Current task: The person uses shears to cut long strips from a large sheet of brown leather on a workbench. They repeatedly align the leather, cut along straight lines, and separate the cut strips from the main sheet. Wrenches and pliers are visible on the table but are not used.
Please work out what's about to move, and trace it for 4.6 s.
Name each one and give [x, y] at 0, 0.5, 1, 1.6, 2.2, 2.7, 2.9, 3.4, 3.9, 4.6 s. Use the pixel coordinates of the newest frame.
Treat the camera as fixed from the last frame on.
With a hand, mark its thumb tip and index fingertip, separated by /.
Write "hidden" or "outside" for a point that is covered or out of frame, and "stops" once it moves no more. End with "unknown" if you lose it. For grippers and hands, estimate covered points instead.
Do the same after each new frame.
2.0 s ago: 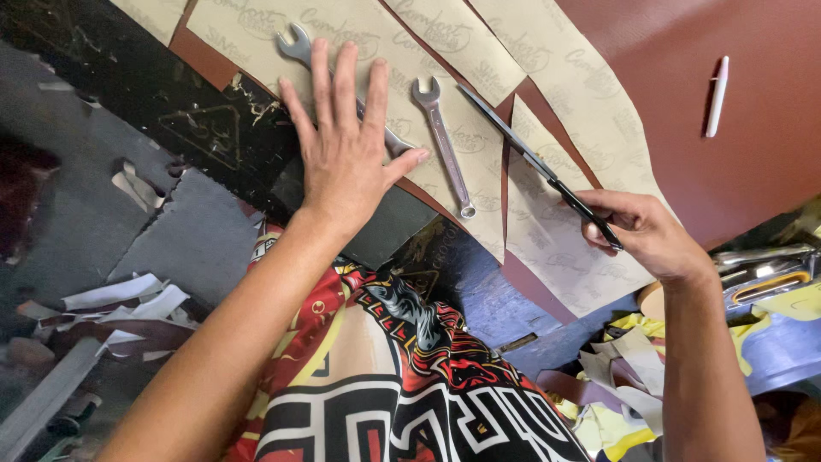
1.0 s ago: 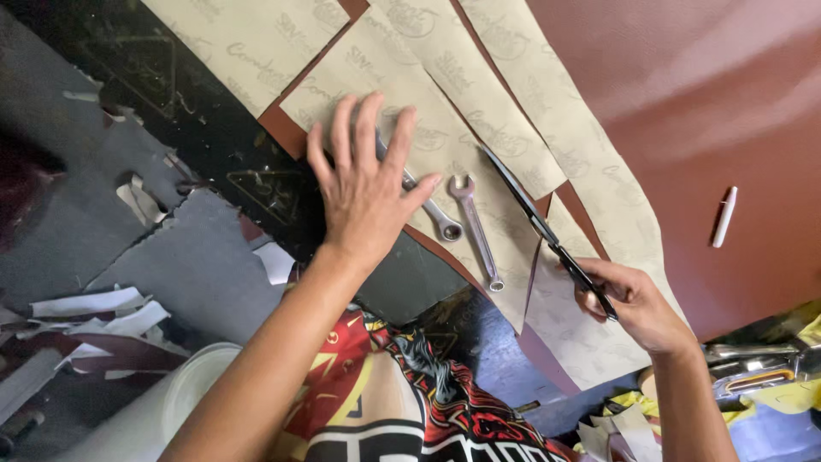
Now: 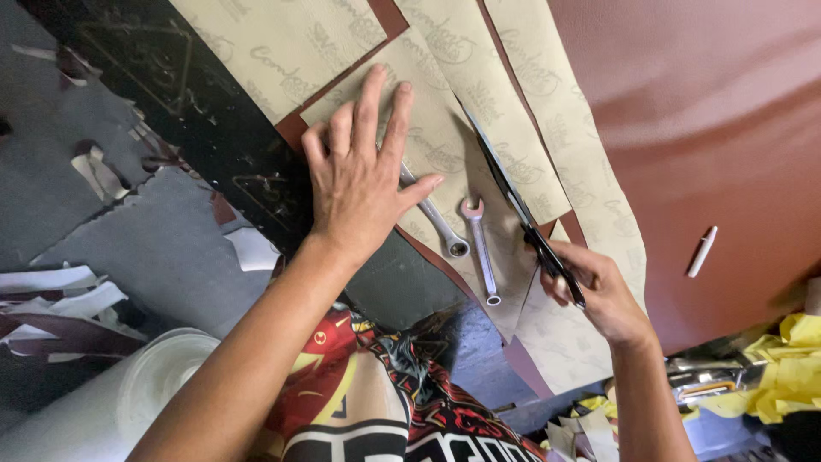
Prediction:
black shears: [526, 221] [513, 188] [504, 177] [495, 160] [524, 311] [521, 407] [537, 407] [538, 388] [532, 376] [526, 372]
left hand: [440, 182]/[403, 85] [433, 175]/[400, 77] [435, 179]/[399, 80] [432, 175]/[394, 78] [356, 184]/[366, 162] [459, 328]/[463, 311] [483, 331]/[488, 320] [516, 337]/[530, 325] stops
right hand: [549, 286]/[533, 251] [539, 256]/[518, 223] [527, 245]/[509, 209] [516, 221]/[503, 197] [546, 370]/[531, 341] outside/[526, 430] [557, 459]/[539, 433] [557, 432]/[543, 405] [556, 422]/[544, 395] [550, 418]/[537, 393]

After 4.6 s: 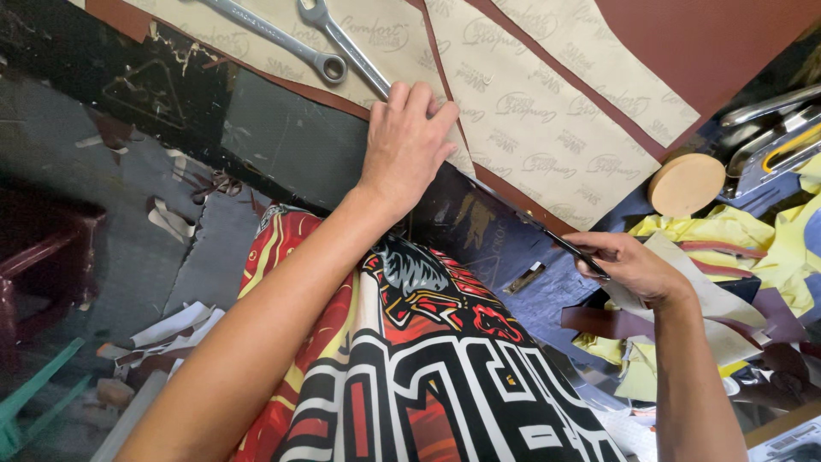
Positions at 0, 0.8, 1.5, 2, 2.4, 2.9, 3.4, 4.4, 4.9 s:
black shears: [536, 223] [513, 216] [503, 207] [502, 203] [491, 193] [481, 183] [471, 177] [448, 143] [437, 128]
long thin brown leather strip: [314, 95] [314, 95] [314, 95] [314, 95] [314, 95] [314, 95] [342, 104] [335, 105] [336, 108]
left hand: [453, 149]/[450, 120] [392, 132]/[372, 112] [396, 129]/[372, 103] [367, 103]/[347, 88] [353, 95]/[333, 86] [329, 98]/[318, 92] [385, 136]/[392, 143] [381, 137]/[387, 148] [375, 138]/[382, 151]
right hand: [581, 264]/[560, 243] [556, 261]/[533, 240] [545, 250]/[523, 231] [538, 241]/[518, 223] [529, 236]/[511, 220] [518, 225]/[503, 209] [507, 215]/[493, 199] [498, 167]/[477, 159] [501, 155]/[469, 139]

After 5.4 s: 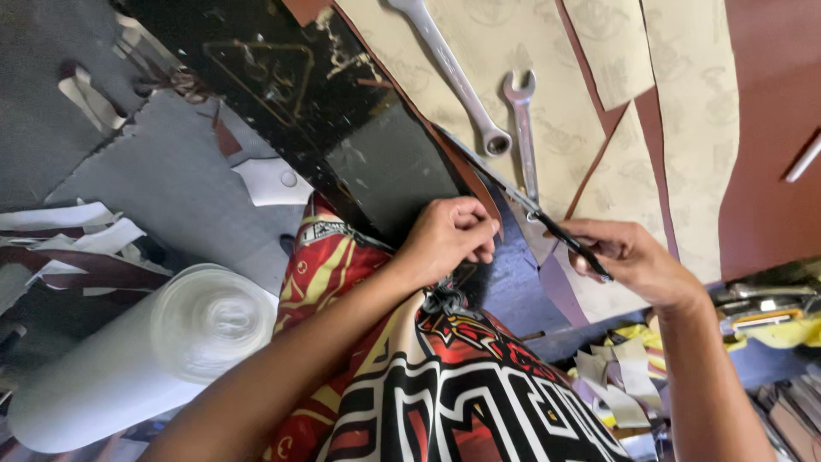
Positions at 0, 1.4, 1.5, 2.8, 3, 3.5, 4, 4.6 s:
black shears: [531, 208] [465, 168] [464, 166] [414, 107] [411, 110] [429, 181] [461, 205] [223, 146]
long thin brown leather strip: [449, 154] [418, 145] [417, 145] [398, 123] [387, 122] [381, 216] outside hidden
left hand: [496, 224]/[492, 236] [454, 258]/[446, 263] [453, 256]/[444, 262] [432, 262]/[431, 261] [430, 262]/[428, 263] [337, 244]/[332, 239] outside outside
right hand: [580, 257]/[556, 230] [497, 236]/[481, 209] [499, 232]/[481, 206] [447, 184]/[438, 148] [445, 183]/[434, 153] [465, 253]/[456, 215] [454, 293]/[449, 255] [154, 237]/[176, 197]

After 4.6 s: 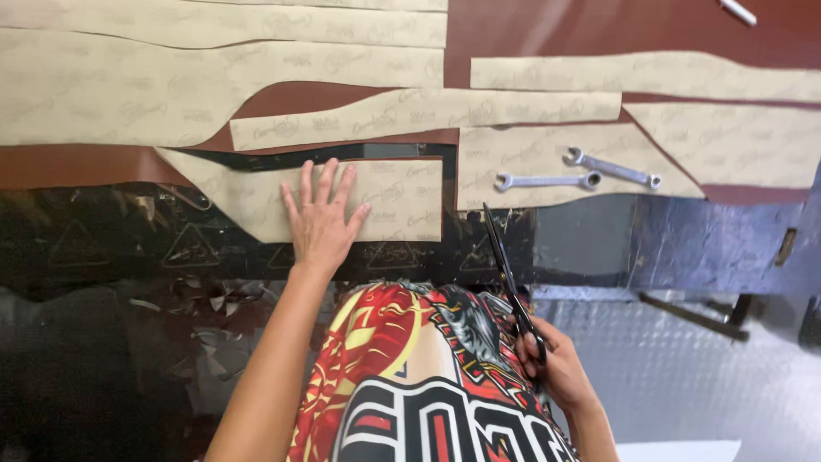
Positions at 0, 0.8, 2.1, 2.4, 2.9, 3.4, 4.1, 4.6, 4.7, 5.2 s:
black shears: [508, 282] [462, 270] [460, 253] [463, 239] [463, 220] [460, 212] [499, 237] [631, 236] [677, 224] [763, 192]
short thin brown leather strip: [455, 173] [456, 176] [454, 170] [454, 181] [451, 180] [444, 181] [404, 148] [435, 158] stops
left hand: [368, 206]/[350, 166] [457, 209]/[458, 213] [455, 210]/[454, 214] [451, 210]/[450, 216] [444, 212]/[443, 216] [438, 215]/[437, 221] [373, 163]/[370, 165] [561, 198]/[577, 166] [596, 199]/[610, 155] [622, 198]/[622, 154]
right hand: [525, 334]/[510, 322] [466, 315]/[453, 300] [461, 295]/[451, 281] [465, 284]/[456, 269] [465, 261]/[455, 248] [460, 257]/[452, 243] [499, 282]/[489, 268] [619, 270]/[607, 257] [656, 260]/[648, 246] [756, 237]/[744, 223]

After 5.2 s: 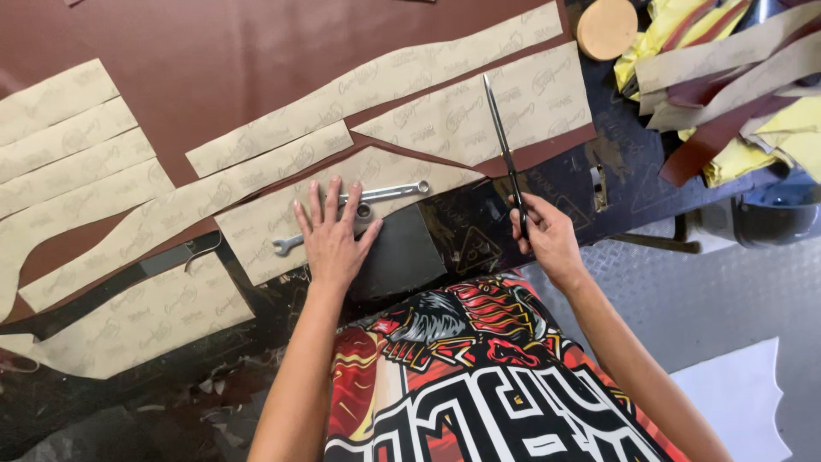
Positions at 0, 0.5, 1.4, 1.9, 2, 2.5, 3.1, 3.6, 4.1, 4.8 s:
black shears: [509, 167] [495, 170] [556, 231] [637, 143] [655, 121] [659, 133] [671, 117] [675, 105] [724, 115] [806, 69]
red-handled pliers: [712, 28] [712, 28] [712, 28] [712, 28] [712, 28] [712, 28] [712, 28] [712, 28] [713, 14] outside
beige-backed pointed leather panel: [327, 209] [329, 208] [345, 212] stops
left hand: [380, 224]/[356, 186] [389, 212]/[353, 162] [474, 203]/[475, 190] [536, 150]/[536, 138] [557, 129]/[560, 113] [562, 121]/[540, 67] [489, 136]/[488, 107] [539, 140]/[548, 118] [687, 34]/[692, 16] outside
right hand: [517, 214]/[509, 201] [510, 221]/[502, 206] [601, 270]/[576, 258] [684, 181]/[653, 176] [701, 161]/[663, 156] [690, 174]/[664, 170] [704, 158]/[673, 155] [713, 148]/[668, 147] [755, 168]/[713, 163] outside/[772, 128]

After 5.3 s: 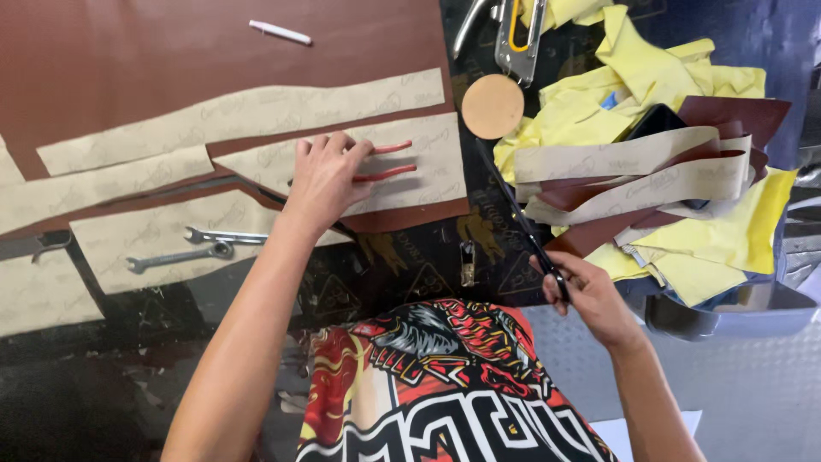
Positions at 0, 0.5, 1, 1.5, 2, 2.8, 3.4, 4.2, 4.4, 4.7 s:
black shears: [522, 225] [583, 211] [566, 183] [563, 185] [541, 196] [490, 201] [460, 203] [451, 250] [451, 254] [411, 253]
wide brown leather strip: [408, 216] [408, 216] [408, 216] [393, 215] [392, 220] [393, 223] [396, 226] [394, 260] [308, 307] hidden
left hand: [367, 186]/[370, 148] [440, 276]/[438, 252] [458, 222]/[472, 219] [463, 211]/[479, 215] [464, 218]/[481, 221] [470, 233]/[485, 239] [475, 247]/[489, 250] [429, 307]/[435, 319] [295, 355]/[304, 364] [274, 338]/[279, 337]
right hand: [549, 280]/[534, 263] [644, 233]/[615, 214] [627, 180]/[603, 177] [619, 181]/[590, 177] [594, 193]/[568, 188] [534, 205]/[511, 201] [503, 207]/[481, 203] [496, 242]/[478, 240] [495, 269]/[482, 266] [440, 279]/[433, 271]

